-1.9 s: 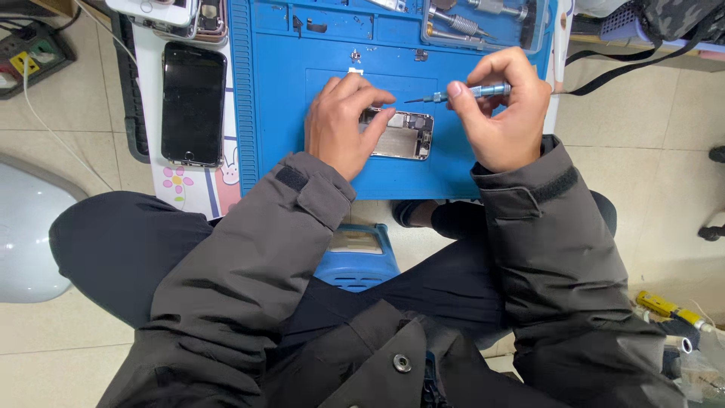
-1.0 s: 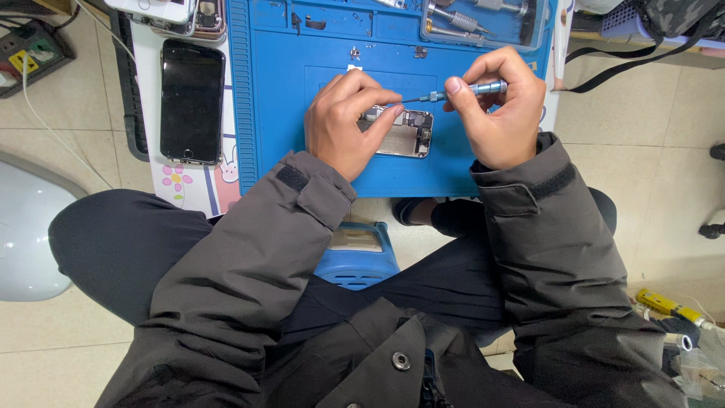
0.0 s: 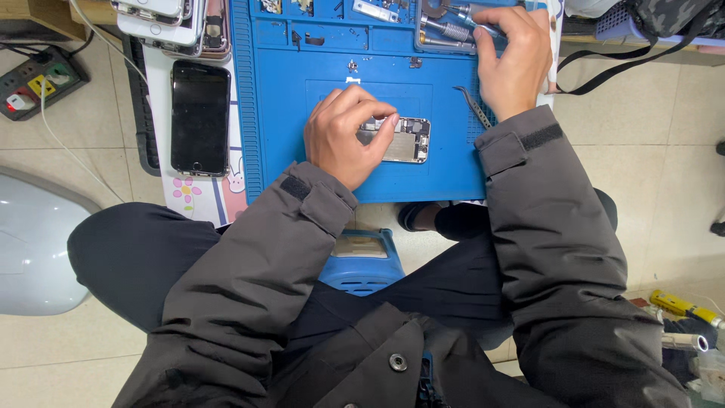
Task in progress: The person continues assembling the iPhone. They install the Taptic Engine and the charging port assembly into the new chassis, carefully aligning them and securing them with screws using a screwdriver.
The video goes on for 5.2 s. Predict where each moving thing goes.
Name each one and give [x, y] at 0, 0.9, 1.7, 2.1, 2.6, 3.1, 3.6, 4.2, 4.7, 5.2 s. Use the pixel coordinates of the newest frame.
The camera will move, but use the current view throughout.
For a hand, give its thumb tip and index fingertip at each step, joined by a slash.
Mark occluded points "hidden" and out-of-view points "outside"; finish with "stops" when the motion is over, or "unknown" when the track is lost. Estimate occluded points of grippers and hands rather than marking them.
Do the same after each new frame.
curved metal tweezers: [476, 110] [474, 106] [451, 109] [497, 89] [478, 109] [474, 116] [469, 120] [467, 123] [483, 105] [478, 106]
left hand: [396, 116]/[395, 111] [397, 118]/[397, 120] [399, 122]/[399, 120] [400, 120]/[403, 120] [407, 123]/[407, 126] [405, 124]/[409, 125] [405, 123]/[407, 126] [406, 123]/[407, 125] [382, 131]/[387, 123] [379, 124]/[381, 126]
right hand: [480, 26]/[476, 19] [469, 108]/[483, 107] [472, 96]/[469, 77] [464, 97]/[462, 88] [440, 109]/[439, 110] [432, 115]/[433, 117] [428, 118]/[428, 120] [426, 120]/[425, 124] [461, 103]/[457, 103] [458, 105]/[451, 108]

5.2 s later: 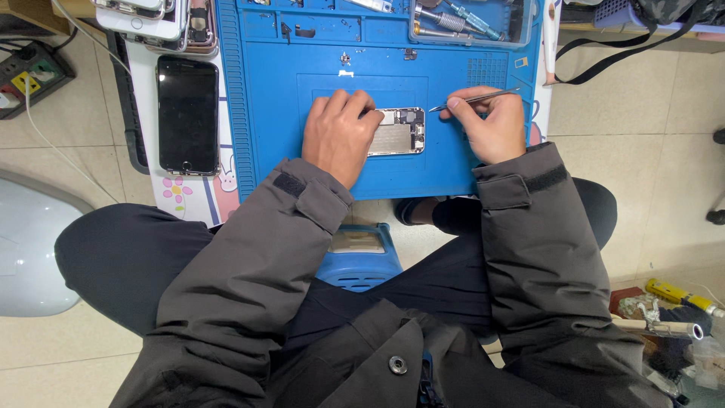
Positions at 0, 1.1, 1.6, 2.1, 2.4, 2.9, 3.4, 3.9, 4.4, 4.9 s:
blue precision screwdriver: [473, 20] [473, 20] [473, 20] [473, 20] [473, 20] [473, 9] [488, 20] [439, 85] [421, 101] [419, 100]
curved metal tweezers: [475, 99] [475, 101] [463, 94] [466, 112] [466, 112] [466, 112] [466, 112] hidden hidden hidden
left hand: [374, 119]/[376, 121] [373, 124]/[376, 111] [372, 118]/[373, 114] [370, 119]/[370, 116] [368, 123]/[366, 121] [353, 117]/[366, 114] [352, 115]/[366, 110] [366, 124]/[384, 118] stops
right hand: [455, 99]/[448, 101] [457, 89]/[452, 79] [471, 111]/[459, 91] [472, 128]/[458, 87] [469, 93]/[471, 65] [484, 12]/[491, 6] [497, 21]/[503, 8] [431, 85]/[440, 75] [416, 99]/[421, 91] [415, 99]/[421, 89]

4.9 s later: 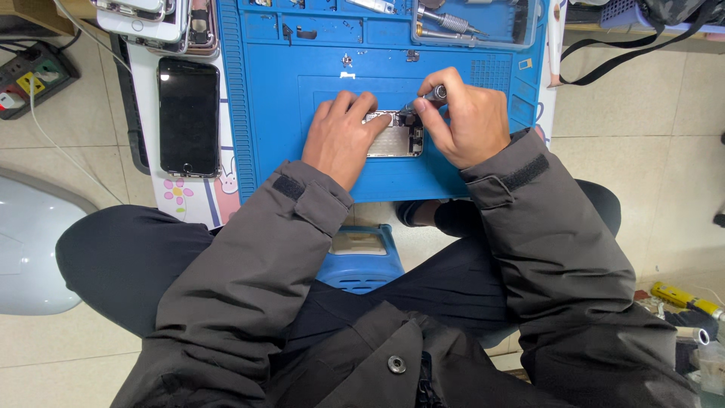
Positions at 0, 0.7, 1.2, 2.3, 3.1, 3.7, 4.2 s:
blue precision screwdriver: [423, 102] [422, 103] [421, 110] [415, 109] [409, 111] stops
left hand: [373, 126]/[387, 119] [371, 126]/[386, 116] [371, 125]/[387, 116] [373, 125]/[387, 114] [373, 121]/[387, 104] [373, 121]/[384, 107] [369, 121]/[383, 110]
right hand: [418, 100]/[424, 91] [415, 102]/[422, 93] [417, 102]/[421, 103] [422, 91]/[417, 95] [409, 84]/[410, 79] [397, 88]/[414, 89] [402, 94]/[414, 87]

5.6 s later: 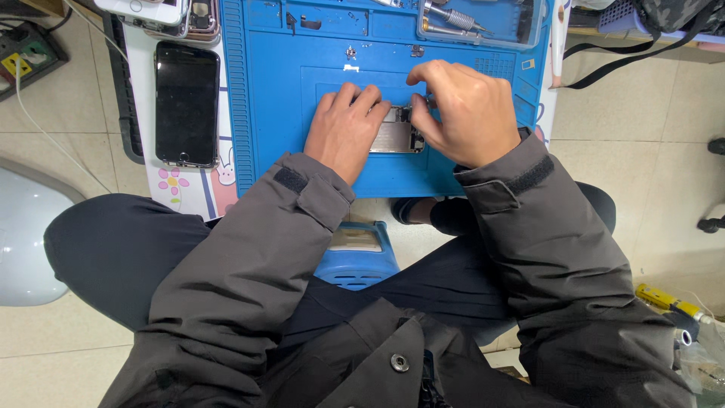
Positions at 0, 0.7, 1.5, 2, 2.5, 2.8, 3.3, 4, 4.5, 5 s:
blue precision screwdriver: [424, 103] [424, 102] [426, 99] [428, 100] [425, 101] [426, 100] [436, 96] [457, 82] [454, 85] [482, 39]
left hand: [372, 117]/[387, 102] [370, 116]/[386, 102] [373, 119]/[388, 102] [374, 118]/[383, 113] [385, 121]/[383, 109] [387, 119]/[384, 107] [374, 113]/[383, 109] [397, 111]/[396, 99] stops
right hand: [419, 91]/[412, 81] [411, 99]/[413, 76] [409, 96]/[417, 81] [419, 99]/[416, 94] [424, 104]/[416, 91] [419, 102]/[412, 87] [421, 97]/[422, 79] [438, 72]/[456, 57] [435, 74]/[452, 66] [466, 36]/[476, 24]

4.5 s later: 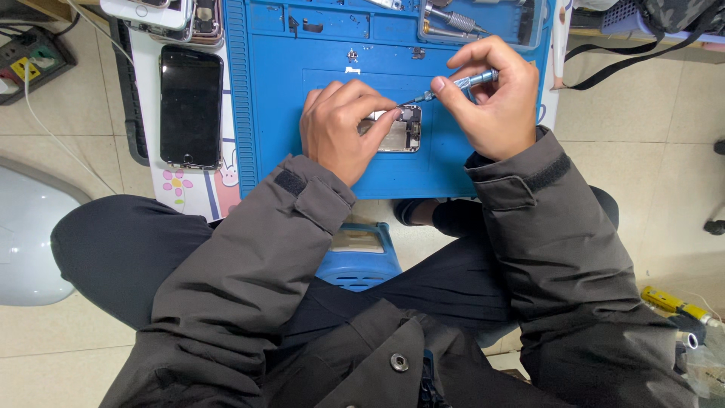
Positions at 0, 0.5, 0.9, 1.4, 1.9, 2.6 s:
blue precision screwdriver: [453, 86] [481, 40] [488, 8] [487, 18] stops
curved metal tweezers: hidden [474, 113] [474, 113] [474, 113] [486, 112] [501, 122]
left hand: [399, 110]/[394, 109] [395, 111]/[395, 106] [396, 114]/[397, 109] [400, 115]/[401, 110] [403, 115]/[403, 119] [406, 120]/[406, 126]
right hand: [435, 75]/[451, 67] [466, 37]/[476, 26] [492, 11]/[488, 6] [481, 51]/[485, 48] [489, 98]/[494, 85] [468, 114]/[459, 110]

